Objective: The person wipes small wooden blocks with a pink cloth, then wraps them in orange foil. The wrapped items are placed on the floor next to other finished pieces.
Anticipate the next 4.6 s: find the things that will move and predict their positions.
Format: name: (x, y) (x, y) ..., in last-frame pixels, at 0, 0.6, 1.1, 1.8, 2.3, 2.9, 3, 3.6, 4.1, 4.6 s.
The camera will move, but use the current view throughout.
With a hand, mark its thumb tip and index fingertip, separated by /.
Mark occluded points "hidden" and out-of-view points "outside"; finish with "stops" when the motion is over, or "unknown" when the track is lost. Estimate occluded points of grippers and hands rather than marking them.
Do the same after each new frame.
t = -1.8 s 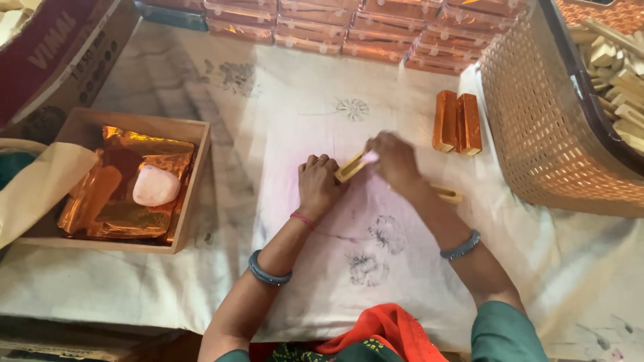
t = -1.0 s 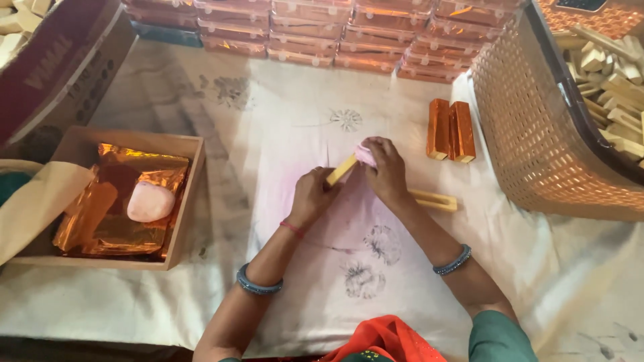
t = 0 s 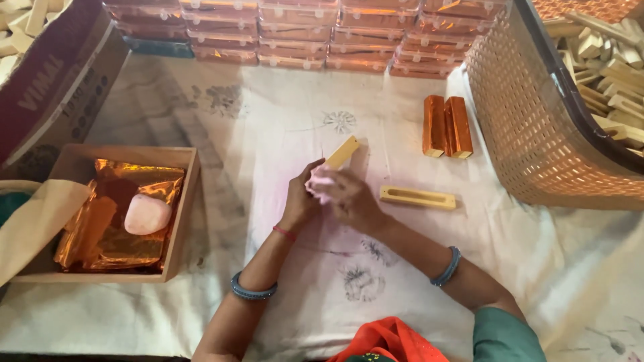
slotted wooden block: (337, 158) (333, 166) (330, 161) (333, 167) (328, 169) (325, 156) (329, 157) (325, 152) (345, 163) (343, 169)
pink cloth: (320, 182) (344, 160) (364, 150) (356, 153) (339, 167) (328, 182) (330, 173) (323, 181) (326, 178) (338, 182)
left hand: (329, 189)/(325, 161) (329, 184)/(324, 165) (324, 176)/(308, 147) (330, 187)/(329, 162) (326, 184)/(318, 158) (317, 166)/(323, 172) (317, 166)/(325, 176) (310, 168)/(319, 169) (327, 186)/(320, 171) (327, 186)/(322, 179)
right hand: (334, 195)/(314, 185) (347, 172)/(332, 158) (373, 157)/(363, 143) (358, 161)/(352, 153) (350, 171)/(339, 163) (339, 187)/(325, 166) (341, 186)/(326, 168) (338, 191)/(321, 179) (344, 183)/(327, 168) (347, 180)/(339, 177)

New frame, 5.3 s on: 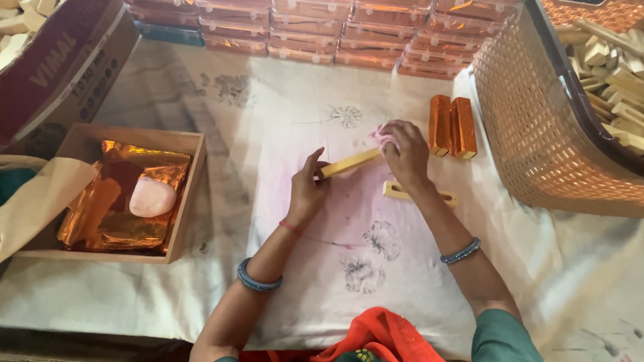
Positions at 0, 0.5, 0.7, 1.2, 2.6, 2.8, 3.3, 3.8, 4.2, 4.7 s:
slotted wooden block: (351, 162) (341, 162) (346, 159) (353, 156) (348, 155) (343, 158) (338, 159) (330, 148) (347, 157) (356, 157)
pink cloth: (384, 139) (361, 149) (370, 143) (325, 169) (378, 139) (350, 154) (359, 149) (317, 187) (374, 135) (332, 184)
left hand: (326, 179)/(321, 148) (326, 177)/(321, 148) (327, 172)/(324, 157) (330, 177)/(327, 166) (330, 166)/(332, 165) (325, 163)/(331, 161) (315, 164)/(319, 168) (311, 161)/(319, 165) (329, 175)/(329, 161) (331, 184)/(322, 142)
right hand: (387, 144)/(379, 139) (364, 160)/(355, 147) (380, 152)/(371, 135) (342, 180)/(327, 168) (387, 147)/(381, 132) (360, 167)/(352, 145) (366, 162)/(358, 145) (333, 203)/(315, 186) (385, 145)/(376, 131) (339, 189)/(331, 185)

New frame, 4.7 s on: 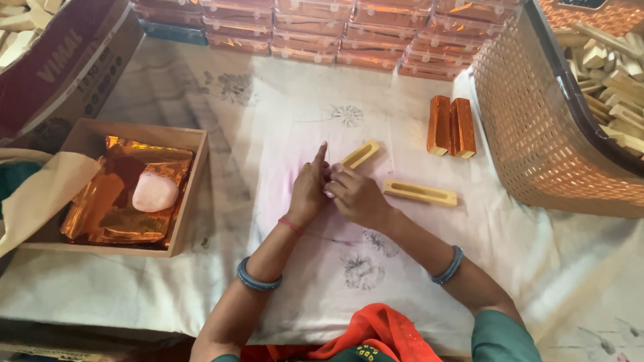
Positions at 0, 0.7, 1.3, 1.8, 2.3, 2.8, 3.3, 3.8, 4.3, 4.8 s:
slotted wooden block: (355, 158) (355, 140) stops
slotted wooden block: (421, 193) (421, 193) (365, 181) (364, 183) (359, 185) (358, 184) (352, 183) (347, 189) (350, 186) (355, 170)
pink cloth: (331, 184) (468, 168) (416, 183) (343, 193) (387, 180) (376, 187) (358, 186) (346, 191) (349, 189) (382, 158)
left hand: (330, 184)/(322, 143) (377, 178)/(381, 142) (331, 193)/(334, 179) (330, 196)/(332, 185) (327, 197)/(331, 183) (327, 196)/(332, 183) (326, 196)/(332, 183) (327, 197)/(329, 187) (329, 197)/(329, 186) (332, 188)/(329, 182)
right hand: (338, 189)/(331, 185) (482, 170)/(470, 160) (425, 184)/(420, 174) (352, 192)/(345, 186) (387, 184)/(380, 171) (377, 191)/(379, 181) (360, 189)/(360, 179) (352, 186)/(348, 184) (355, 189)/(348, 183) (379, 163)/(382, 152)

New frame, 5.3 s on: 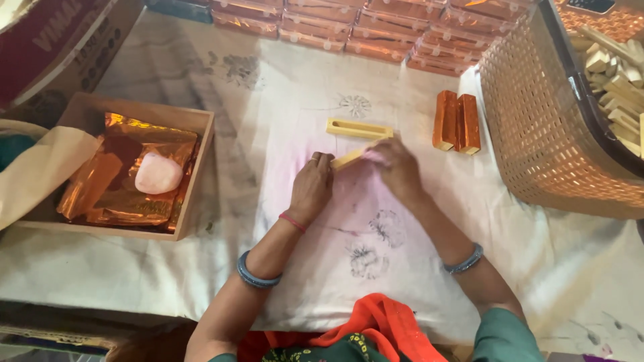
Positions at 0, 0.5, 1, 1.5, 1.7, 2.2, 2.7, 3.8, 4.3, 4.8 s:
pink cloth: (373, 155) (360, 162) (377, 145) (373, 152) (342, 175) (379, 144) (343, 179) (374, 154) (395, 142) (349, 165)
left hand: (329, 173)/(331, 162) (337, 180)/(335, 168) (336, 182)/(334, 165) (338, 180)/(335, 163) (330, 180)/(336, 167) (334, 175)/(331, 156) (332, 179)/(339, 159) (341, 187)/(336, 176) (332, 170)/(334, 164) (328, 165)/(331, 159)
right hand: (379, 167)/(365, 156) (364, 171)/(357, 155) (376, 158)/(367, 147) (376, 162)/(369, 144) (355, 183)/(338, 171) (388, 153)/(379, 140) (358, 187)/(344, 178) (379, 164)/(372, 152) (392, 149)/(388, 139) (358, 174)/(346, 162)

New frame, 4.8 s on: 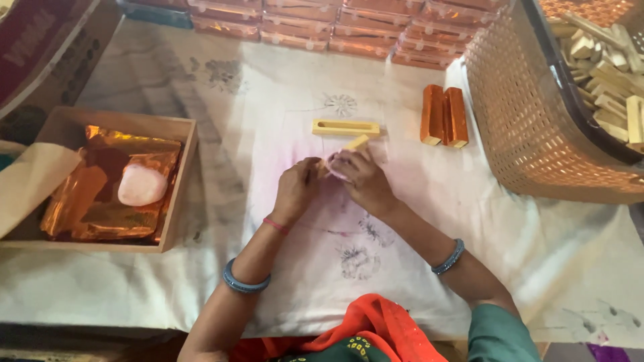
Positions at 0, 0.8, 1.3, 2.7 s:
slotted wooden block: (345, 152) (336, 161) stops
pink cloth: (337, 166) (359, 153) (323, 180) (337, 158)
left hand: (316, 167)/(318, 160) (322, 170)/(322, 162) (334, 183)/(332, 161) (314, 160)/(313, 162)
right hand: (346, 174)/(333, 162) (369, 163)/(357, 145) (333, 192)/(316, 184) (345, 178)/(328, 161)

